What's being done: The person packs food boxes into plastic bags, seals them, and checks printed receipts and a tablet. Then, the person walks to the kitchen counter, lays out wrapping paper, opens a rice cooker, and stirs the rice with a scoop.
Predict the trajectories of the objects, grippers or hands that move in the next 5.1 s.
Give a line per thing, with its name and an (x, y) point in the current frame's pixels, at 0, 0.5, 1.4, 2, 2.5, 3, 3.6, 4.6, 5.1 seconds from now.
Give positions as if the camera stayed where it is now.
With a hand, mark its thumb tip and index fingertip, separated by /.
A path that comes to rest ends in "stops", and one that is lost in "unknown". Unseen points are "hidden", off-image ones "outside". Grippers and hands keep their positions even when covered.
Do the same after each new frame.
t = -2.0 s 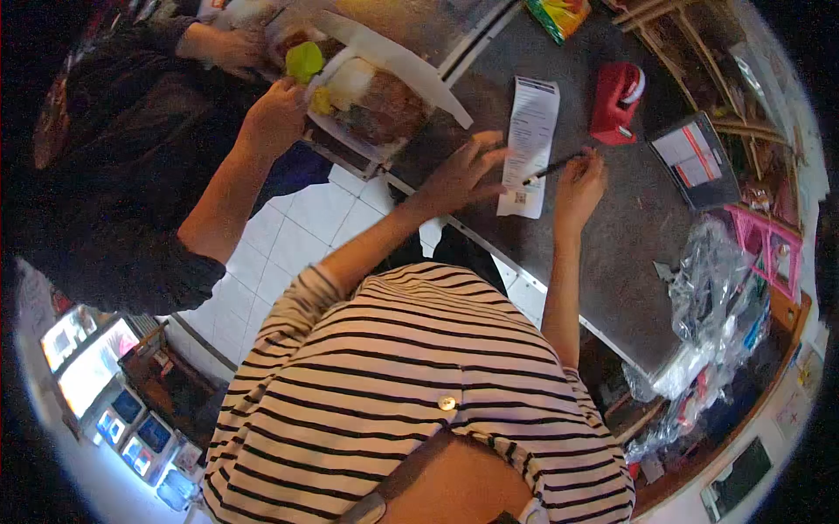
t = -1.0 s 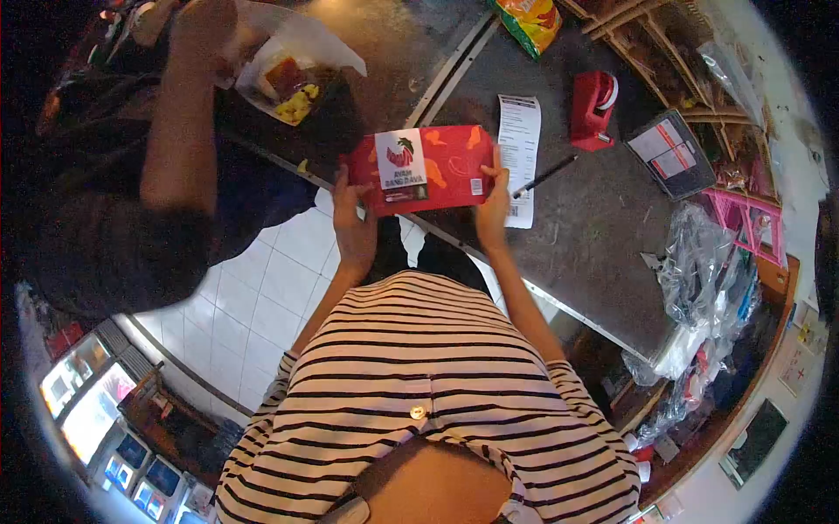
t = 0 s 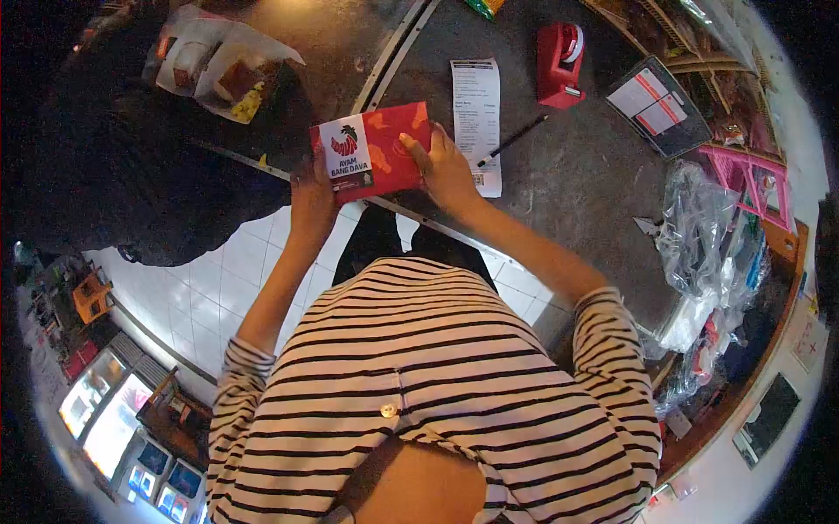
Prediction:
red takeaway food box: (374, 152) (369, 141) (393, 125) (390, 117) (411, 125) (649, 303) (723, 335) hidden hidden
clear plastic bag: (697, 227) (697, 227) (697, 227) (697, 227) (697, 227) (703, 245) (691, 277) (667, 279) (659, 294)
left hand: (338, 184)/(320, 148) (351, 188)/(351, 147) (389, 172)/(395, 142) (386, 171)/(402, 140) (321, 183)/(305, 163) (715, 236)/(730, 229) (736, 268)/(729, 258) (701, 374)/(735, 316) (677, 360)/(709, 298)
right hand: (420, 175)/(404, 132) (402, 171)/(386, 135) (567, 114)/(569, 123) (419, 165)/(437, 168) (403, 169)/(356, 123) (622, 305)/(657, 280) (688, 331)/(736, 340) unknown

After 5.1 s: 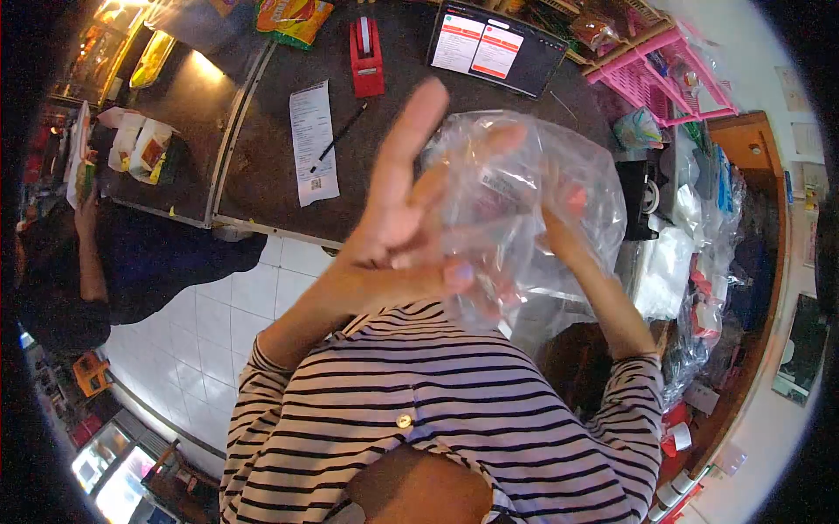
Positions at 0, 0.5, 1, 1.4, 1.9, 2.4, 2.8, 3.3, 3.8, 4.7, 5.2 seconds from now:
red takeaway food box: hidden (462, 170) (477, 148) (444, 133) stops
small white and orange food box: hidden (182, 162) (182, 162) (182, 162) (182, 162) (182, 162) (182, 162) (182, 162) (226, 152) (243, 168) (248, 170)
clear plastic bag: (524, 223) (402, 199) (431, 208) (461, 202) (459, 209) (426, 199) stops
small sauce packet: hidden hidden hidden hidden hidden hidden hidden hidden hidden (251, 140) (243, 171)
left hand: (478, 265)/(463, 135) (283, 261)/(206, 126) (296, 301)/(269, 118) (268, 257)/(287, 178) (279, 226)/(290, 215) (230, 213)/(241, 205) (243, 220)/(255, 225) (210, 199)/(215, 194) (215, 180)/(213, 180) (225, 183)/(225, 175) (301, 227)/(310, 206)

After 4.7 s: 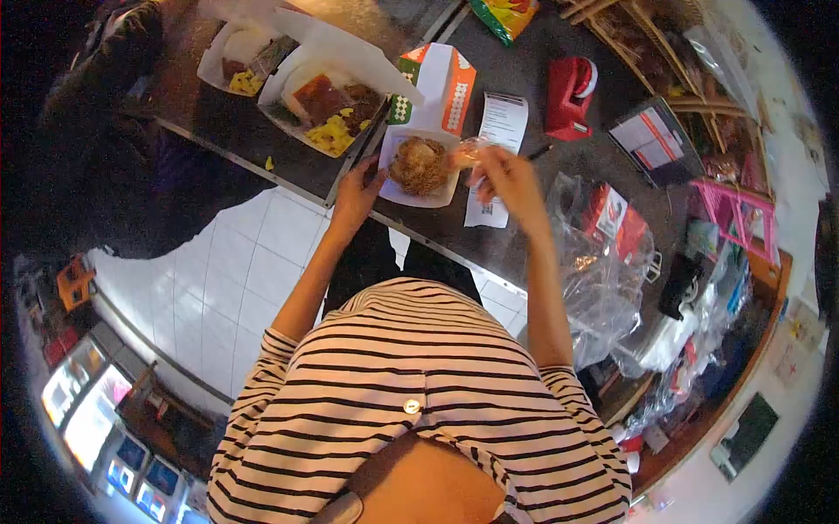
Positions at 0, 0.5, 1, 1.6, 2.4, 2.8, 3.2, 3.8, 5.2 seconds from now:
black pen: (535, 156) (522, 174) (521, 200) (488, 153) (434, 87) stops
small white and orange food box: (419, 165) (418, 166) (418, 166) (423, 165) (466, 198) (466, 181) (471, 184) (481, 151) (466, 156)
small sauce packet: (467, 155) (418, 170) (418, 170) (418, 170) hidden hidden hidden hidden hidden
left hand: (384, 171)/(379, 156) (463, 250)/(479, 233) (471, 251)/(484, 226) (394, 183)/(388, 161) (412, 221)/(429, 196) (424, 208)/(422, 191) (484, 193)/(450, 162) (476, 139)/(480, 144) (448, 153)/(472, 155)
right hand: (496, 158)/(488, 159) (545, 184)/(547, 170) (501, 188)/(506, 186) (442, 107)/(483, 85) (486, 240)/(485, 216) (459, 217)/(463, 191) (588, 106)/(580, 110) (570, 160)/(560, 165) (467, 195)/(526, 168)

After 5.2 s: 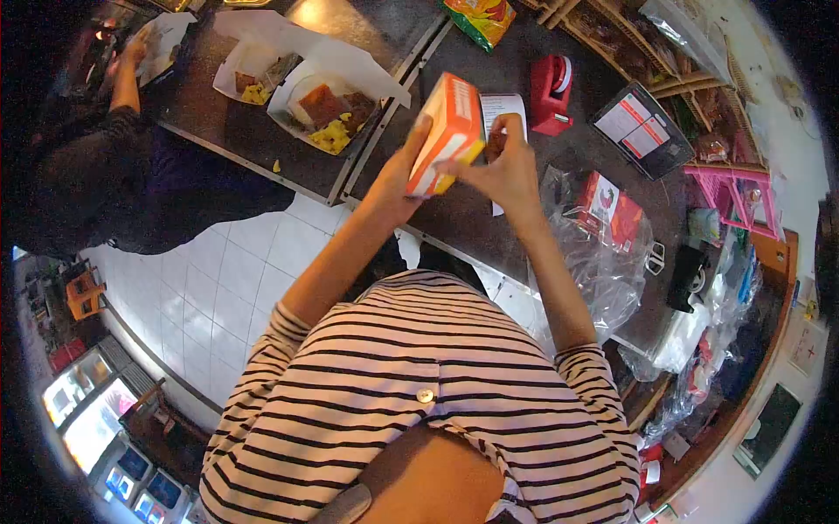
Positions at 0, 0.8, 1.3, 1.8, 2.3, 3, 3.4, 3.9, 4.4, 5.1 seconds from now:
red takeaway food box: (326, 110) (326, 110) (363, 120) (379, 139) (378, 141) (372, 159) (375, 153) (389, 170) (413, 156) (419, 162)
small white and orange food box: (444, 135) (485, 57) (487, 63) stops
left hand: (425, 128)/(450, 134) (265, 136)/(276, 131) (343, 153)/(341, 134) (325, 148)/(316, 127) (322, 136)/(321, 123) (345, 185)/(338, 143) (347, 181)/(356, 155) (357, 205)/(365, 171) (398, 199)/(398, 167) (408, 189)/(419, 163)
right hand: (445, 164)/(498, 138) (480, 55)/(511, 41) (414, 103)/(402, 88) (410, 160)/(421, 141) (430, 146)/(433, 127) (401, 191)/(397, 149) (400, 181)/(387, 149) (493, 139)/(496, 133) (556, 136)/(553, 136) (428, 188)/(441, 194)

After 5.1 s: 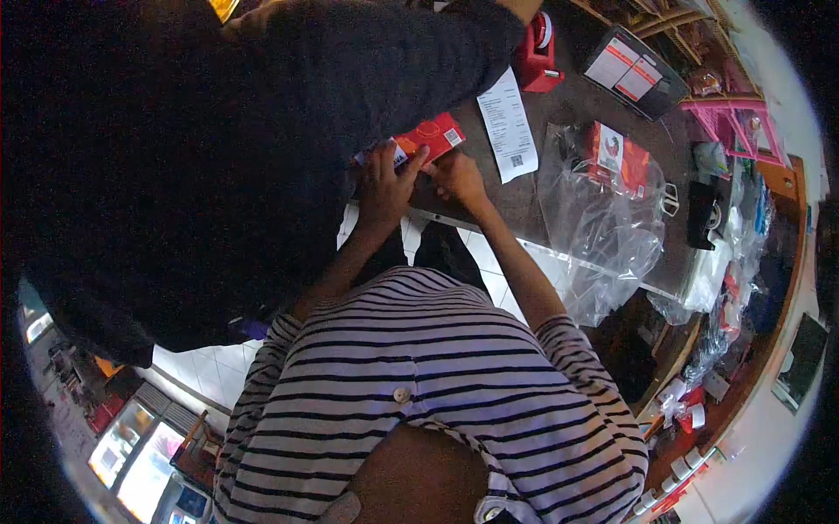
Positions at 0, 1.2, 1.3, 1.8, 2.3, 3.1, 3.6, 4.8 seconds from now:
red takeaway food box: (417, 144) (723, 229) (726, 253) (644, 181) (626, 155) stops
red takeaway food box: (269, 82) (269, 82) (269, 82) (269, 82) (269, 82) (329, 114) (378, 128) (375, 126)
clear plastic bag: (600, 225) (628, 247) (628, 242) (658, 244) (645, 214) stops
left hand: (411, 173)/(418, 145) (639, 243)/(637, 225) (651, 222)/(641, 200) (689, 254)/(681, 234) (326, 130)/(322, 113) (270, 125)/(274, 126) (313, 136)/(315, 139) (314, 140)/(319, 141)
right hand: (431, 168)/(445, 171) (729, 256)/(755, 215) (719, 303)/(760, 242) (645, 223)/(656, 174) (735, 309)/(731, 293) (377, 61)/(380, 76) (439, 90)/(447, 93) (461, 84)/(475, 85)

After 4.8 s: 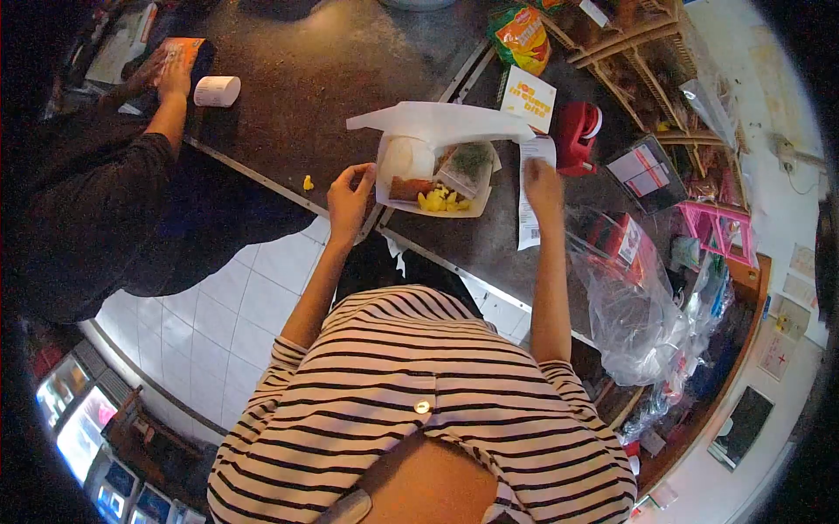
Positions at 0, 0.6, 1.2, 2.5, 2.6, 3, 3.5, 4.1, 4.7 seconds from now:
red takeaway food box: (435, 174) (432, 179) (435, 186) (439, 192) (437, 185) (445, 188) (463, 186) (459, 181) (489, 222)
left hand: (372, 168)/(372, 167) (379, 172)/(372, 172) (379, 190)/(376, 171) (412, 234)/(429, 182) (411, 224)/(430, 180) (424, 224)/(450, 199) (446, 226)/(469, 200) (451, 218)/(476, 201) (554, 349)/(574, 317)
right hand: (521, 160)/(529, 162) (481, 168)/(486, 177) (475, 209)/(496, 194) (457, 228)/(460, 188) (453, 222)/(457, 185) (573, 168)/(576, 159) (575, 174)/(564, 184) (462, 217)/(462, 235) (467, 245)/(471, 179)

